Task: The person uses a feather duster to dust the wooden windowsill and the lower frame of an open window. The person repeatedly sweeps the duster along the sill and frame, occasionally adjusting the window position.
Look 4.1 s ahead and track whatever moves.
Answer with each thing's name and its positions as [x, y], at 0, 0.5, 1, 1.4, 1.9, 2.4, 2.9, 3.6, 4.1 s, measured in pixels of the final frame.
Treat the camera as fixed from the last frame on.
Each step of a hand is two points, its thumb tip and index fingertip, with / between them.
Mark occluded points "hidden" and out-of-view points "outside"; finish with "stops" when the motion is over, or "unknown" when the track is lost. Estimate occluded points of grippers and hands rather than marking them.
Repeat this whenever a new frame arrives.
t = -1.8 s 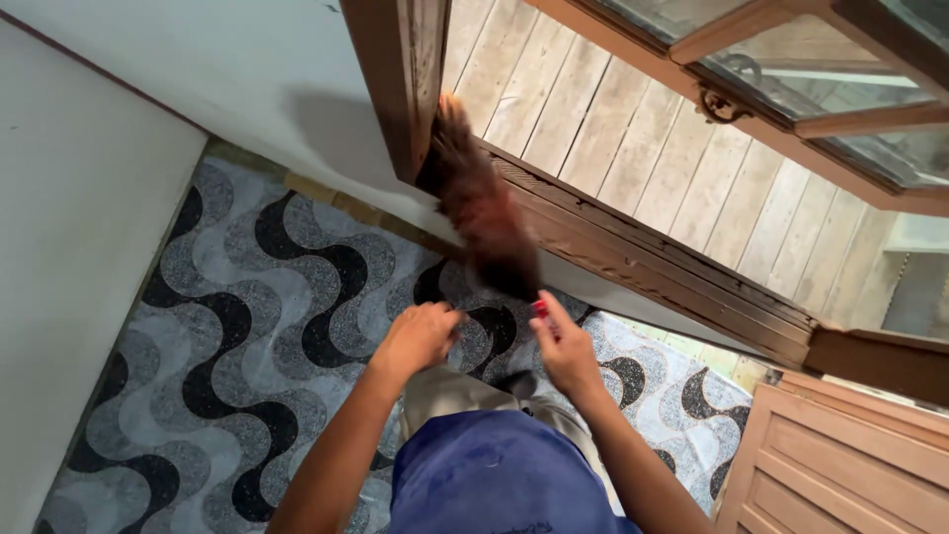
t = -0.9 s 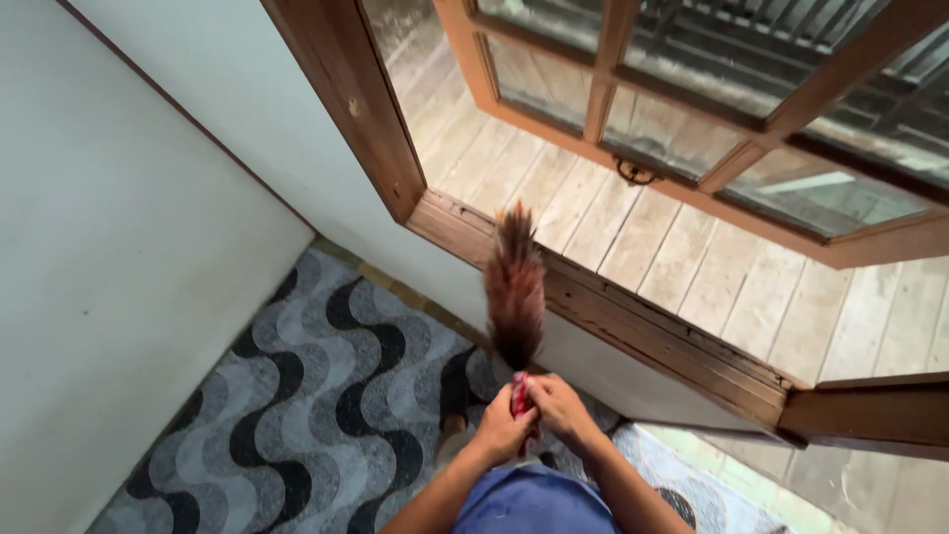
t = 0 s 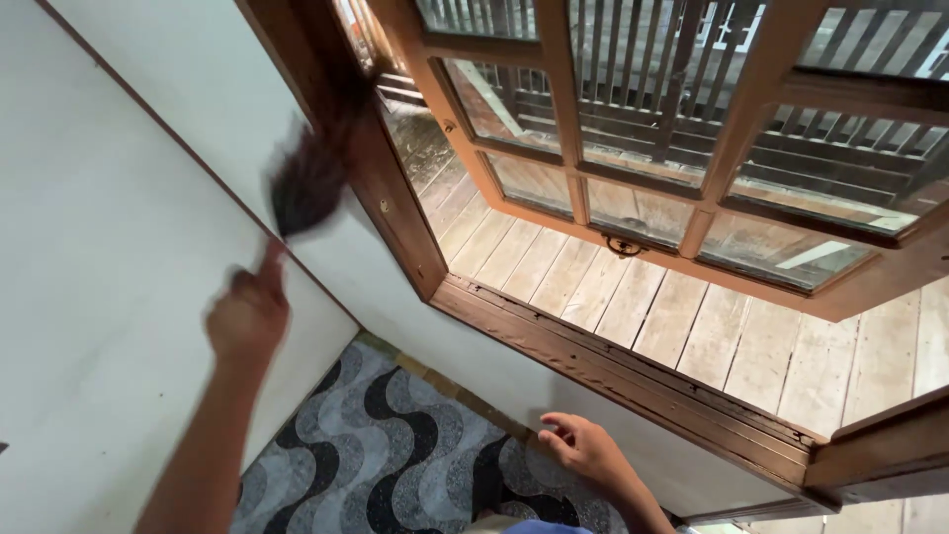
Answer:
brown feather duster with red handle: [314, 175] [311, 170] [417, 329] [494, 347] [591, 383] [693, 452] [678, 454] [582, 386] [559, 365]
left hand: [277, 269]/[268, 249] [291, 274]/[275, 244] [401, 405]/[390, 381] [470, 432]/[469, 402] [535, 452]/[545, 422] [592, 488]/[612, 464] [577, 481]/[594, 453] [528, 472]/[528, 437] [543, 487]/[544, 449]
right hand: [544, 437]/[541, 423] [581, 460]/[581, 442] [597, 483]/[600, 464] [597, 490]/[601, 476] [621, 516]/[628, 505] [645, 529]/[648, 519] [645, 533]/[650, 523] [595, 508]/[596, 498] [584, 447]/[594, 435]

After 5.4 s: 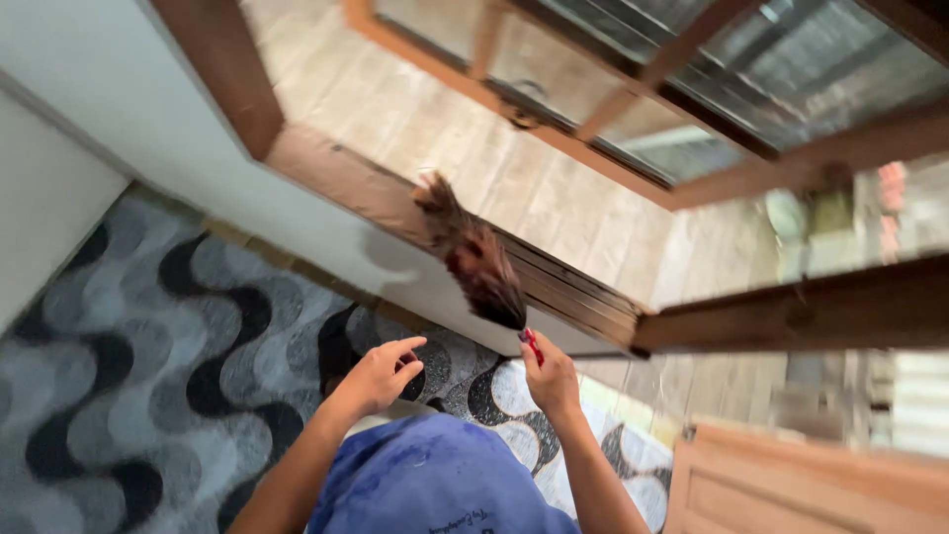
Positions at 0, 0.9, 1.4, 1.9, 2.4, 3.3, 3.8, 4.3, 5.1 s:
brown feather duster with red handle: [479, 267] [744, 354] outside [809, 129] [888, 151] [830, 173] [516, 108] outside [370, 215]
left hand: [419, 364]/[423, 340] [459, 310]/[484, 289] [434, 294]/[456, 270] unknown
right hand: [520, 344]/[524, 333] [714, 488]/[751, 476] [721, 296]/[747, 287] [682, 253]/[719, 241] [688, 250]/[723, 231] [673, 268]/[671, 254] [588, 194]/[597, 172] [526, 85]/[532, 78] [440, 275]/[441, 255]

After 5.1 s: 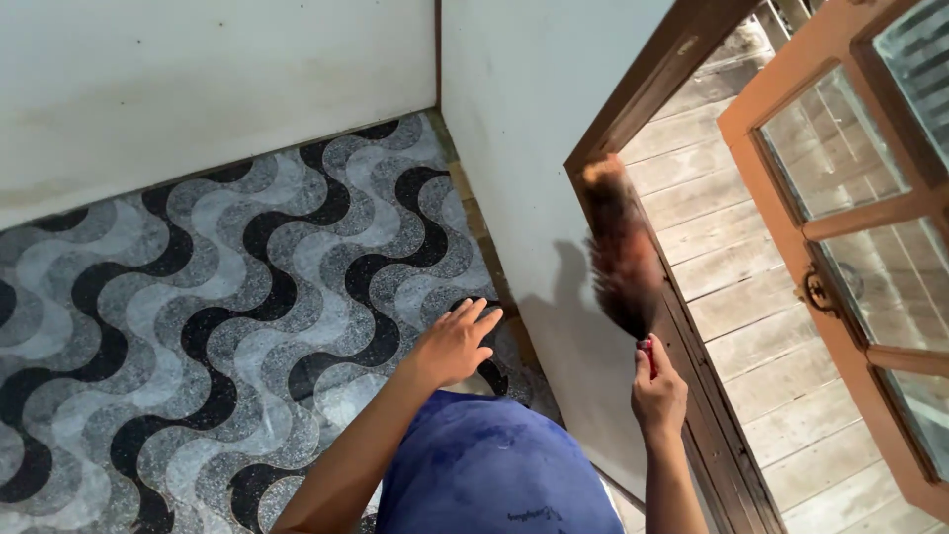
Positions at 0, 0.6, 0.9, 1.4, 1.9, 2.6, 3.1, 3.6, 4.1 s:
brown feather duster with red handle: [624, 260] [647, 334] [691, 435] [719, 484] [639, 285] [640, 302] [663, 350] [626, 244] [623, 247]
left hand: [487, 352]/[499, 312] [535, 389]/[560, 357] [566, 417]/[598, 393] [589, 432]/[624, 414] [522, 387]/[543, 355] [521, 377]/[539, 346] [550, 385]/[576, 359] [499, 361]/[514, 330] [508, 356]/[523, 327]
right hand: [641, 350]/[653, 335] [649, 423]/[660, 412] [664, 527]/[675, 521] outside [642, 372]/[651, 361] [652, 393]/[661, 381] [650, 436]/[661, 423] [635, 327]/[644, 311] [644, 331]/[652, 316]

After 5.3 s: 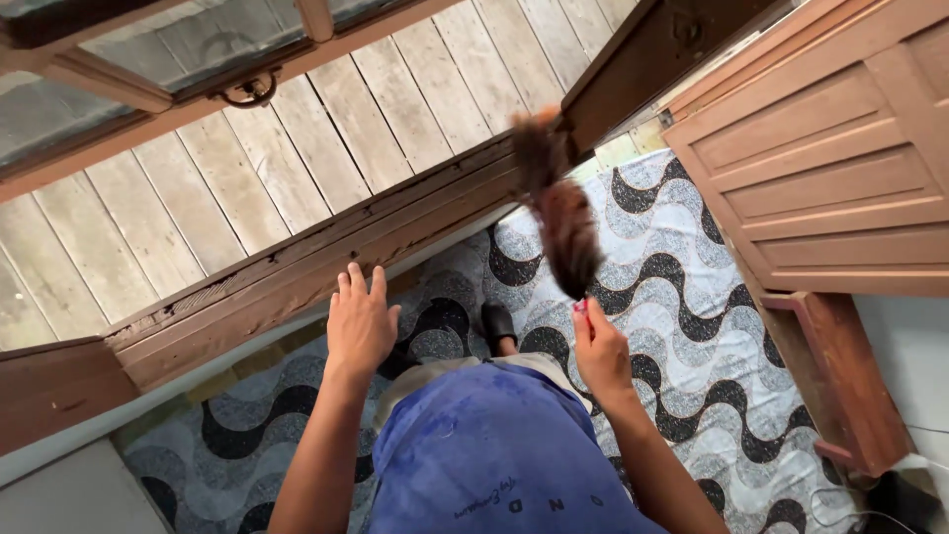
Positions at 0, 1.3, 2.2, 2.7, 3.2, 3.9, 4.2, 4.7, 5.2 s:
brown feather duster with red handle: [562, 223] [406, 238] [405, 225] [406, 235] [417, 233] [423, 231] [419, 234] [413, 238] [404, 247]
right hand: [573, 315]/[580, 298] [486, 291]/[487, 268] [483, 287]/[485, 266] [488, 292]/[489, 269] [498, 287]/[504, 264] [498, 287]/[505, 274] [495, 291]/[502, 277] [493, 289]/[503, 272] [488, 289]/[498, 270]

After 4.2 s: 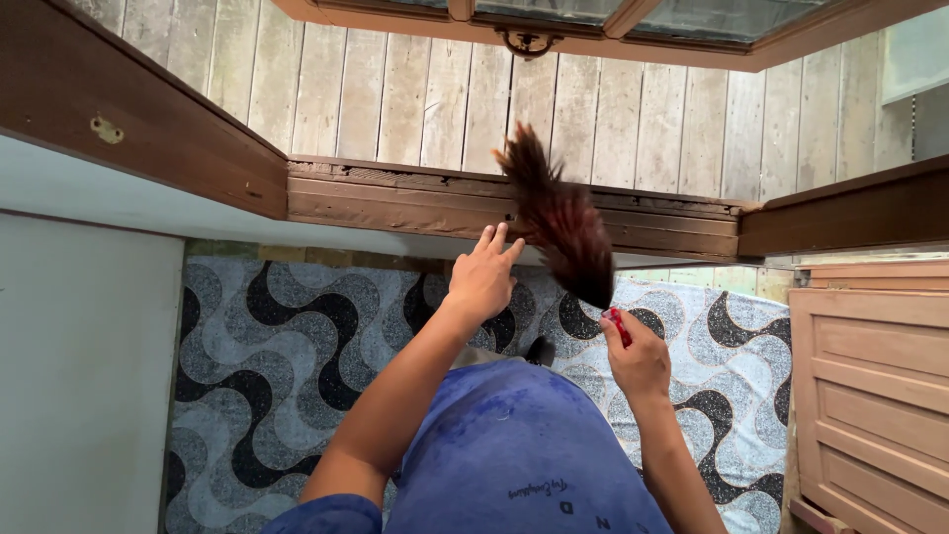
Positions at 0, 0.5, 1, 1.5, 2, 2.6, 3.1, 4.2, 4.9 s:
brown feather duster with red handle: [566, 234] [560, 235] [548, 237] [536, 241] [567, 230] [560, 227] [530, 233] [440, 238] [634, 173]
left hand: [513, 281]/[520, 244] [510, 279]/[518, 242] [513, 281]/[517, 247] [510, 283]/[512, 257] [512, 283]/[520, 243] [513, 282]/[520, 243] [509, 285]/[510, 251] [467, 373]/[461, 344] [550, 336]/[556, 307]
right hand: [602, 322]/[612, 314] [602, 318]/[617, 311] [600, 316]/[615, 306] [590, 324]/[603, 310] [599, 321]/[609, 305] [597, 319]/[607, 310] [585, 315]/[598, 302] [522, 289]/[533, 293] [705, 232]/[705, 212]

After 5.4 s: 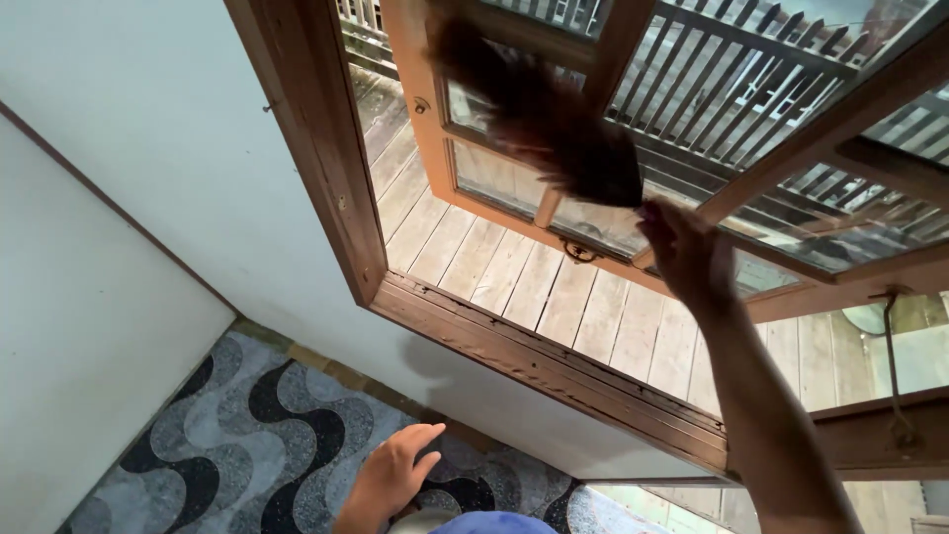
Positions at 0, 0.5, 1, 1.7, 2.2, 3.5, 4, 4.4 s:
brown feather duster with red handle: [556, 131] [551, 113] [534, 104] [733, 114] [903, 234] [509, 307] [578, 362] [617, 403]
left hand: [436, 455]/[443, 425] [421, 441]/[429, 409] [421, 442]/[430, 414] [428, 449]/[434, 419] [427, 446]/[436, 417] [431, 466]/[440, 439] [500, 484]/[514, 459] [577, 496]/[575, 455]
right hand: [641, 222]/[645, 200] [659, 185]/[652, 175] [649, 157]/[641, 148] [685, 204]/[686, 209] [734, 235]/[714, 239] [568, 368]/[564, 353] [593, 442]/[598, 440] [563, 461]/[553, 465]

